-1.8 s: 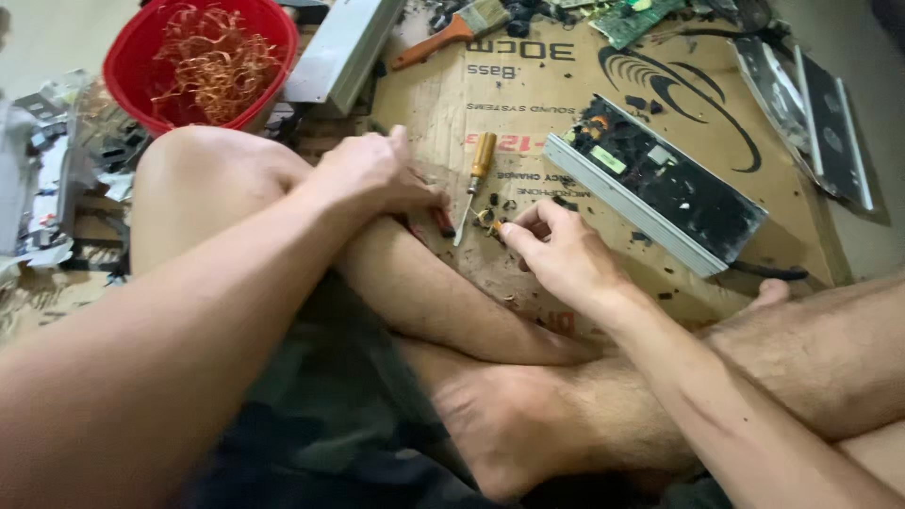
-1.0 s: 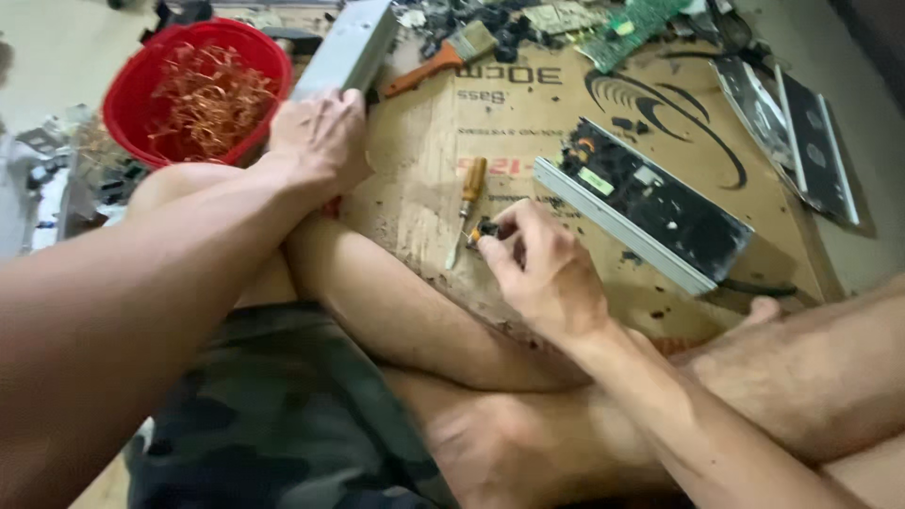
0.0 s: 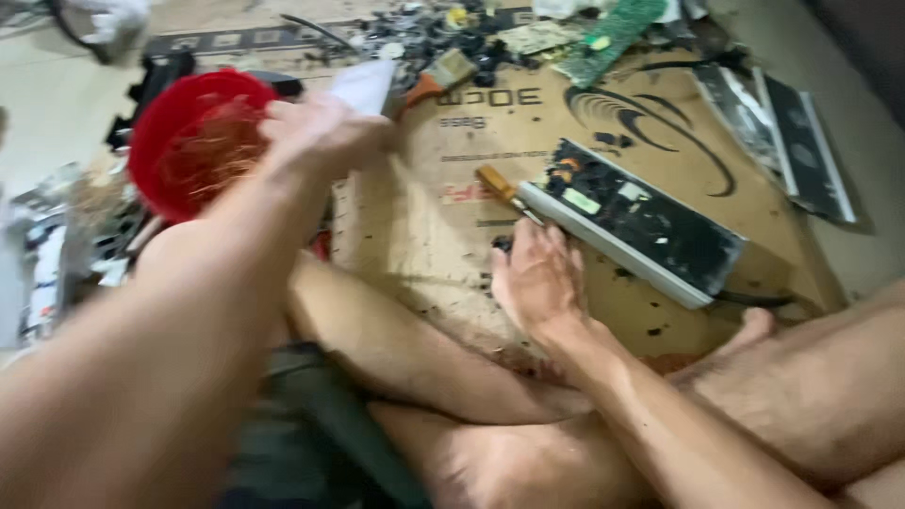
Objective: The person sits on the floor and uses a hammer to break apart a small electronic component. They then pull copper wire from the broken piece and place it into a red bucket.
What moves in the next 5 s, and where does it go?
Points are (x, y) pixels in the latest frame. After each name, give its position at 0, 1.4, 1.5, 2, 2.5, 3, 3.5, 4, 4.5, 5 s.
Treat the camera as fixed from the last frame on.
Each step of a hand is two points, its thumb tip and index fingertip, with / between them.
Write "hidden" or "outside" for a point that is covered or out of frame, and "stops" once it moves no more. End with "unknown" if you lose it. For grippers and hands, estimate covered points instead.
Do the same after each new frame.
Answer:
small black component with copper coil: (502, 245) (470, 215) stops
closed silver power supply box with cables: (359, 96) (455, 223) stops
yellow-handled screwdriver: (512, 198) (474, 232) stops
left hand: (401, 139)/(307, 109) (384, 246)/(371, 221) (413, 265)/(406, 217) (205, 146)/(185, 164) (257, 170)/(221, 187) (159, 136)/(163, 144) (115, 255)/(124, 238) (170, 197)/(131, 233) (20, 84)/outside (243, 163)/(190, 152)
right hand: (494, 249)/(515, 249) (481, 239)/(500, 209) (482, 238)/(500, 207) (481, 236)/(499, 212) (485, 242)/(495, 219) (485, 243)/(495, 219) (487, 246)/(496, 221) (489, 246)/(496, 223) (488, 248)/(495, 226) (487, 241)/(495, 224)

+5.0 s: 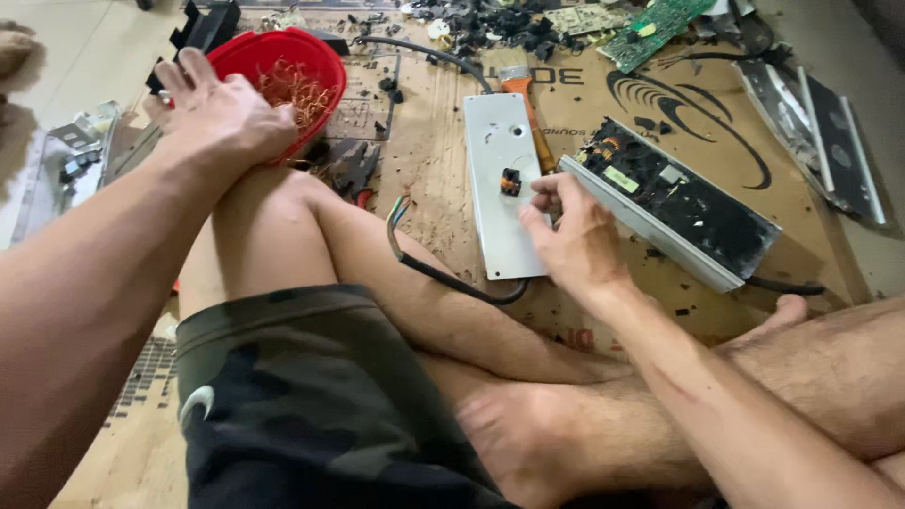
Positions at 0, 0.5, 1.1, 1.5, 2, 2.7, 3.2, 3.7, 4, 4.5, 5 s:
wooden-handled hammer: (182, 165) (182, 165) (182, 165) (182, 165) (182, 165) (182, 165) (182, 165) (182, 165) (185, 147) (188, 123) (191, 103)
left hand: (289, 109)/(236, 95) (255, 91)/(237, 106) (281, 79)/(210, 56) (349, 124)/(325, 158) (538, 240)/(541, 258) (221, 292)/(215, 286) (180, 169)/(176, 165) (156, 75)/(225, 163) (203, 146)/(221, 153) (227, 179)/(216, 175) (186, 126)/(184, 130)
right hand: (526, 207)/(533, 192) (508, 185)/(510, 176) (504, 179)/(515, 178) (502, 185)/(508, 174) (486, 196)/(489, 215) (448, 257)/(453, 256) (444, 260)/(456, 257) (446, 257)/(455, 253) (445, 255)/(455, 255) (468, 228)/(471, 209) (529, 213)/(543, 191)

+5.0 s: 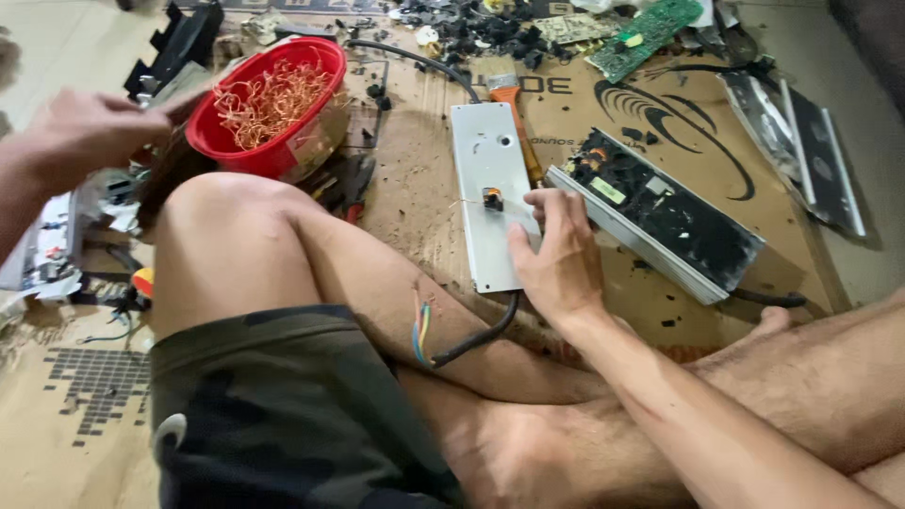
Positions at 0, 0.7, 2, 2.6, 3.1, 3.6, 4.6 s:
wooden-handled hammer: (172, 113) (319, 110) (454, 188) (463, 196) (458, 209) (454, 207) (478, 224)
left hand: (168, 135)/(166, 139) (325, 22)/(342, 56) (454, 270)/(434, 280) (465, 267)/(443, 281) (466, 284)/(443, 288) (458, 283)/(439, 294) (465, 303)/(452, 306)
right hand: (517, 226)/(531, 204) (500, 210)/(505, 195) (507, 190)/(517, 186) (503, 186)/(511, 193) (500, 185)/(513, 195) (506, 197)/(510, 196) (520, 215)/(529, 191)

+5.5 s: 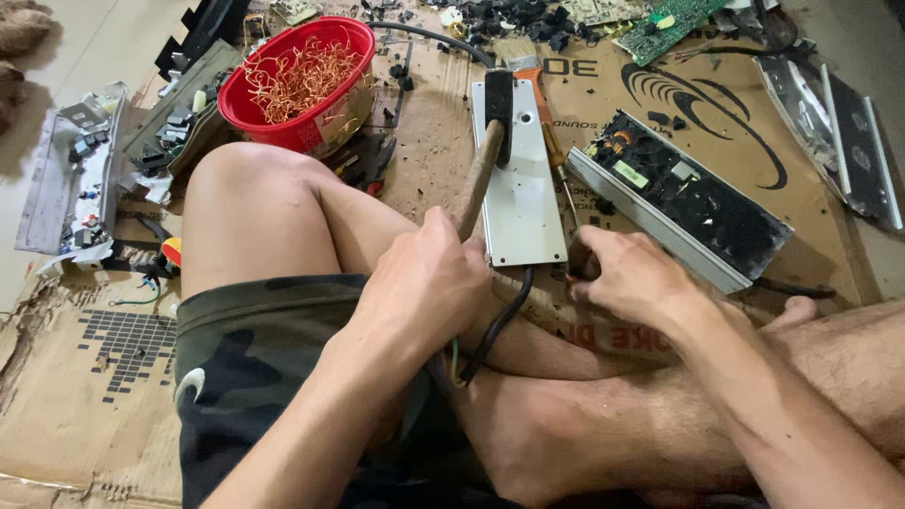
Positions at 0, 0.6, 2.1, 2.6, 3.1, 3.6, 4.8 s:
wooden-handled hammer: (478, 184) (472, 187) (480, 190) (489, 182) (492, 197) (487, 158) (457, 125)
left hand: (478, 245)/(449, 246) (474, 240)/(451, 243) (478, 263)/(455, 280) (482, 271)/(460, 274) (478, 287)/(462, 286) (486, 261)/(462, 264) (461, 176)/(435, 172)
right hand: (570, 300)/(575, 278) (539, 197)/(530, 175) (544, 174)/(557, 167) (535, 184)/(543, 177) (538, 182)/(543, 178) (535, 182)/(540, 177) (532, 179)/(536, 173)

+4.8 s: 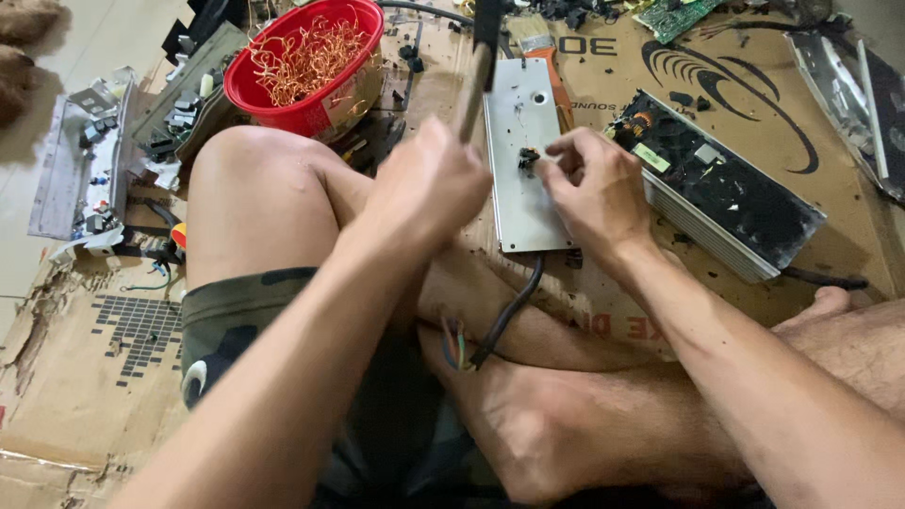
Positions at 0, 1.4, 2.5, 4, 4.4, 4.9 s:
small black component with copper coil: (529, 161) (551, 172) (563, 176) (549, 184) (553, 179) (547, 171)
wooden-handled hammer: (470, 102) (435, 144) stops
left hand: (473, 156)/(447, 153) (551, 166)/(554, 175) (568, 181)/(558, 179) (547, 171)/(552, 175) (545, 168)/(551, 174) (540, 162)/(542, 167)
right hand: (547, 160)/(552, 153) (600, 157)/(592, 173) (570, 169)/(567, 170) (560, 178)/(562, 183) (563, 169)/(566, 175) (556, 173)/(552, 179)

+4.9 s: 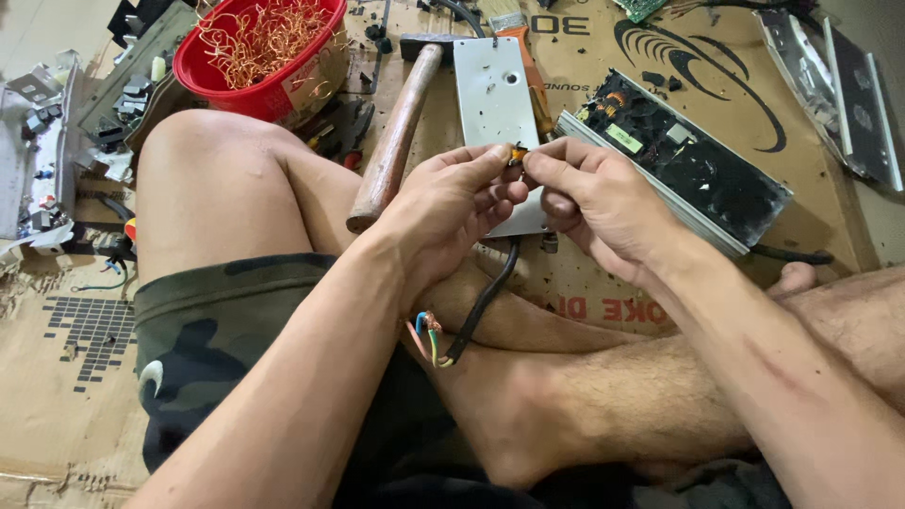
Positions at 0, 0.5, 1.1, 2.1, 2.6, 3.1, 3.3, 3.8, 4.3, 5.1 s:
small black component with copper coil: (516, 156) (524, 161) (527, 165) (528, 166) (519, 166) (513, 173) (505, 153) (515, 165) (521, 158) (547, 195)
thin copper wire strand: hidden hidden hidden hidden hidden (520, 173) (523, 175) (575, 157) (534, 175) (563, 171)
left hand: (509, 146)/(512, 151) (518, 164)/(522, 151) (525, 169)/(528, 162) (523, 157)/(530, 155) (524, 166)/(521, 161) (510, 161)/(499, 155) (505, 138)/(503, 140) (517, 156)/(507, 160) (521, 153)/(509, 154) (547, 194)/(547, 183)
right hand: (525, 156)/(521, 163) (538, 152)/(536, 142) (529, 169)/(533, 164) (538, 158)/(532, 171) (537, 159)/(540, 163) (522, 178)/(524, 192) (520, 195)/(524, 207) (583, 130)/(572, 132) (534, 179)/(534, 209) (574, 136)/(578, 160)

